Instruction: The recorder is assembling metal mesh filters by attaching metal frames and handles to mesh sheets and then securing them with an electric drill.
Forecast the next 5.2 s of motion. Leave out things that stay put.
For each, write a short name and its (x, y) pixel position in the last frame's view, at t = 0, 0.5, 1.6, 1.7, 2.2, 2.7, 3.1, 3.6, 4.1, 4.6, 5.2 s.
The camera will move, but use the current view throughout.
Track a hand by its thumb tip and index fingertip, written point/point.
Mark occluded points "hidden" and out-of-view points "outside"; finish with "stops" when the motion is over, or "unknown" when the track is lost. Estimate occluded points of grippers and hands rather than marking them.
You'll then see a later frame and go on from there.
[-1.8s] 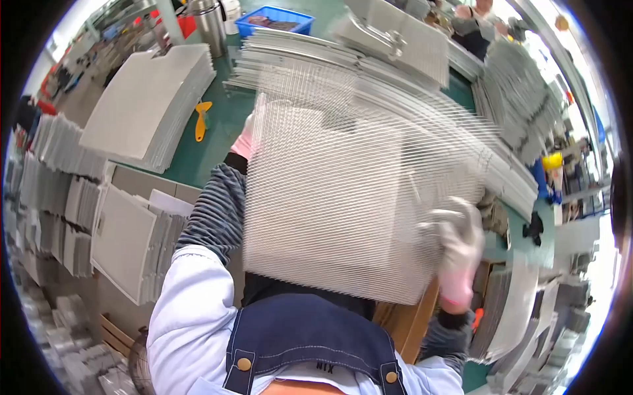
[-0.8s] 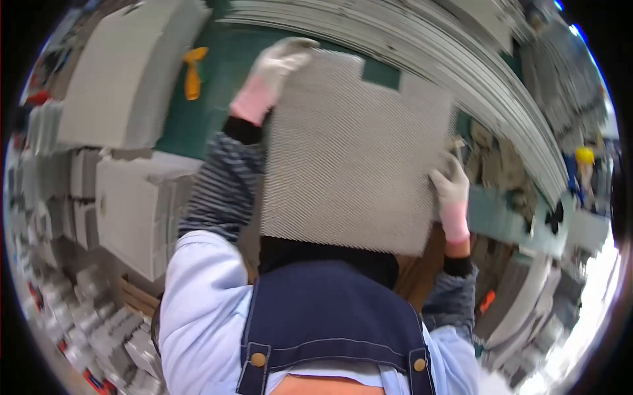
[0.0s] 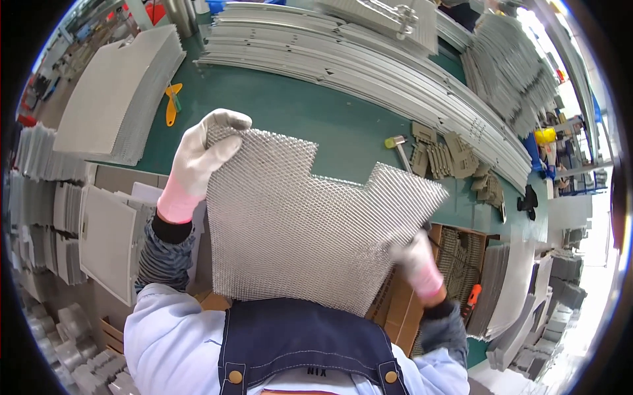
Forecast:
notched metal mesh sheet: (302, 227) (323, 224) (306, 211) (304, 211) (302, 209) (299, 214) (292, 209) (299, 210) (297, 210) (305, 216) (310, 207)
gray-beige plastic handle: hidden hidden (328, 130) (330, 120) (320, 136) (324, 138) (316, 151) (312, 146) (307, 147) (327, 159) (328, 152)
left hand: (238, 138)/(246, 125) (318, 169)/(327, 152) (321, 166)/(352, 144) (320, 165)/(348, 141) (323, 166)/(344, 150) (298, 149)/(295, 143) (294, 142)/(298, 137) (280, 142)/(288, 101) (278, 163)/(278, 124) (242, 130)/(255, 130) (252, 121)/(254, 118)
right hand: (389, 243)/(384, 228) (377, 171)/(370, 164) (336, 129)/(333, 120) (336, 121)/(331, 112) (329, 136)/(319, 128) (333, 139)/(325, 128) (322, 171)/(319, 145) (314, 175)/(315, 131) (302, 161)/(310, 133) (318, 172)/(312, 159) (343, 158)/(336, 152)

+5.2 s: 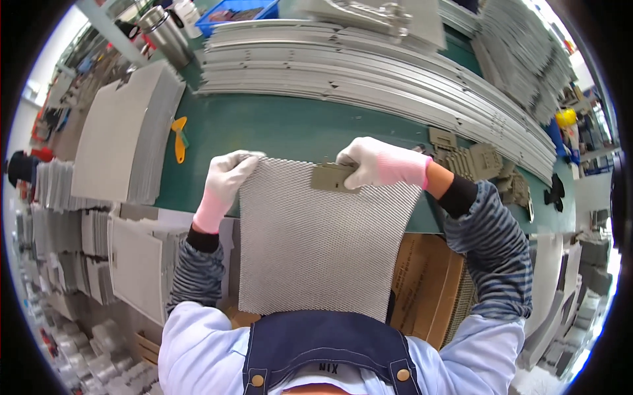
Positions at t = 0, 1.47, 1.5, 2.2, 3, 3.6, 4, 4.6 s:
notched metal mesh sheet: (321, 237) (324, 247) (326, 245) (333, 233) (329, 244) (290, 286) (279, 297) (316, 287)
gray-beige plastic handle: (335, 178) (325, 190) (327, 188) (308, 181) (369, 187) (356, 229) (340, 253) (338, 244)
aluminum frame strip: hidden hidden hidden hidden (390, 60) (244, 185) (263, 205) (332, 217)
left hand: (252, 157)/(256, 151) (340, 192)/(340, 186) (341, 194)/(341, 188) (207, 163)/(224, 166) (272, 165)/(281, 141) (237, 211)/(239, 180) (240, 230)/(248, 171) (180, 221)/(173, 193)
right hand: (351, 183)/(344, 175) (357, 188)/(360, 185) (358, 189)/(360, 185) (472, 132)/(470, 132) (533, 167)/(528, 157) (266, 206)/(263, 183) (283, 227)/(283, 203) (465, 241)/(454, 220)

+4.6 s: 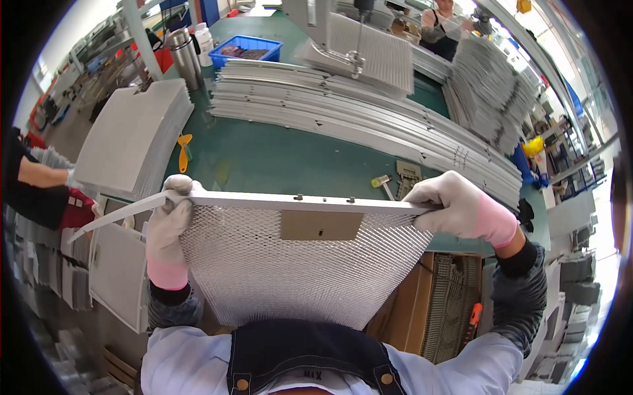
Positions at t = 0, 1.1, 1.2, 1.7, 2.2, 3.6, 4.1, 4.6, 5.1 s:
notched metal mesh sheet: (302, 262) (293, 255) (293, 261) (305, 235) (310, 242) (267, 107) (275, 88) (274, 98) (256, 131)
gray-beige plastic handle: (320, 225) (360, 208) (357, 206) (363, 185) (317, 181) (281, 34) (286, 23) (297, 65) (272, 226)
aluminum frame strip: (316, 203) (339, 172) (337, 171) (348, 157) (321, 167) (280, 23) (283, 14) (296, 60) (273, 235)
left hand: (189, 205)/(188, 180) (213, 222)/(193, 202) (225, 183)/(211, 145) (251, 255)/(252, 255) (231, 245)/(243, 242) (180, 139)/(193, 131) (197, 123)/(207, 113) (188, 107)/(180, 94) (126, 118)/(128, 69)
right hand: (421, 226)/(410, 211) (349, 197)/(343, 176) (347, 194)/(341, 170) (358, 168)/(353, 154) (355, 184)/(352, 173) (337, 145)/(331, 147) (340, 131)/(366, 113) (356, 126)/(348, 90) (410, 85)/(385, 23)

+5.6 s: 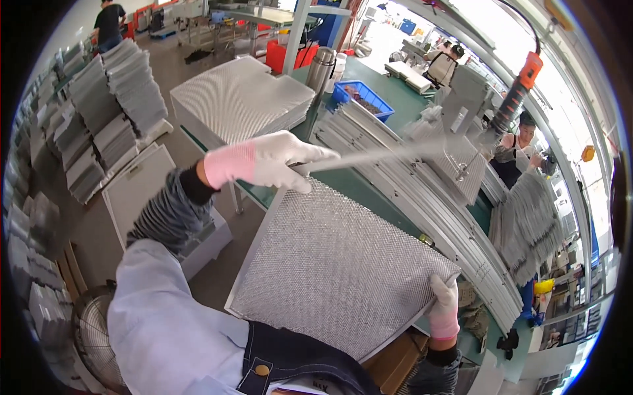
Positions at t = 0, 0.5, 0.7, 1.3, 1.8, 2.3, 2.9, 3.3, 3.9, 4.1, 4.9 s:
notched metal mesh sheet: (336, 269) (333, 272) (344, 269) (362, 278) (385, 276) (368, 274) (359, 270) (408, 253) (423, 223) (419, 254) (412, 172)
gray-beige plastic handle: hidden hidden hidden hidden (354, 323) (340, 323) (329, 325) (359, 256) (344, 218) (348, 242) (331, 143)
aluminum frame strip: (255, 247) (268, 240) (281, 232) (417, 245) (435, 253) (417, 243) (391, 299) (355, 262) (337, 218) (342, 241) (319, 140)
left hand: (303, 190)/(329, 158) (340, 216)/(366, 210) (373, 218)/(397, 210) (396, 243)/(389, 236) (413, 244)/(407, 242) (397, 238)/(391, 233) (407, 220)/(412, 209) (288, 279)/(286, 275) (336, 266)/(339, 260) (323, 284)/(330, 279) (313, 90)/(300, 57)
right hand: (435, 274)/(431, 253) (469, 252)/(452, 236) (475, 256)/(456, 258) (426, 271)/(453, 259) (453, 274)/(463, 265) (438, 261)/(442, 252) (430, 226)/(425, 224) (505, 271)/(513, 257) (502, 272)/(513, 257) (487, 336)/(489, 311) (534, 219)/(532, 207)

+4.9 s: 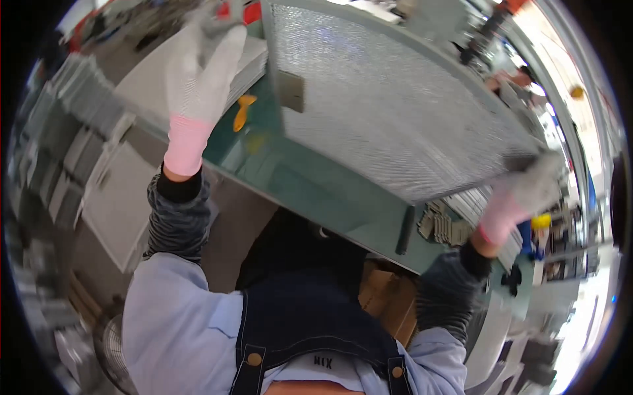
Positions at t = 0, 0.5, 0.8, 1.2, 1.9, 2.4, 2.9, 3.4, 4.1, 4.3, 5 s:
notched metal mesh sheet: (391, 109) (387, 113) (389, 83) (255, 150) (263, 180) (251, 139) (384, 101) (366, 86) (376, 83) (378, 83) (384, 82)
gray-beige plastic handle: (291, 91) (347, 84) (372, 68) (339, 162) (354, 192) (353, 145) (364, 74) (335, 61) (350, 60) (350, 59) (357, 58)
aluminum frame strip: (276, 91) (340, 80) (366, 59) (346, 164) (364, 187) (362, 148) (358, 69) (327, 55) (344, 54) (344, 53) (351, 52)
yellow-tipped mallet with black grip: (407, 225) (407, 225) (407, 225) (407, 225) (407, 225) (407, 225) (404, 221) (431, 201) (510, 147) (543, 128) (515, 140)
left hand: (245, 38)/(226, 6) (457, 174)/(461, 134) (445, 150)/(456, 107) (233, 3)/(269, 9) (170, 46)/(241, 21) outside (445, 159)/(461, 131) (437, 139)/(441, 109) (446, 141)/(446, 113) (448, 134)/(445, 117) (450, 139)/(446, 118)
right hand: (538, 160)/(535, 146) (487, 171)/(470, 149) (432, 184)/(428, 175) (413, 177)/(407, 172) (341, 186)/(333, 177) (367, 167)/(374, 157) (404, 191)/(408, 190) (434, 170)/(430, 160) (477, 133)/(473, 117) (509, 124)/(505, 104) (482, 135)/(473, 124)

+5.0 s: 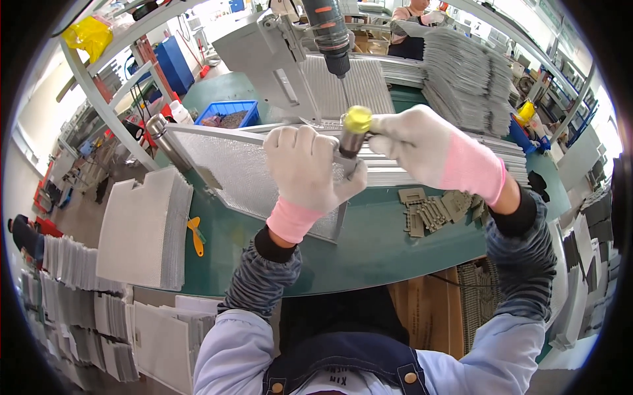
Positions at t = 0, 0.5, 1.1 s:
notched metal mesh sheet: (247, 173) (240, 176) (235, 188)
gray-beige plastic handle: (209, 177) (196, 184) (193, 189)
aluminum frame strip: (201, 177) (190, 186) (186, 191)
yellow-tipped mallet with black grip: (401, 136) (397, 252) (397, 252)
orange and black electric drill: (328, 28) (328, 28) outside
left hand: (354, 163)/(330, 151) (364, 174)/(346, 142) (350, 178)/(323, 171)
right hand: (374, 141)/(361, 132) (400, 176)/(404, 179) unknown

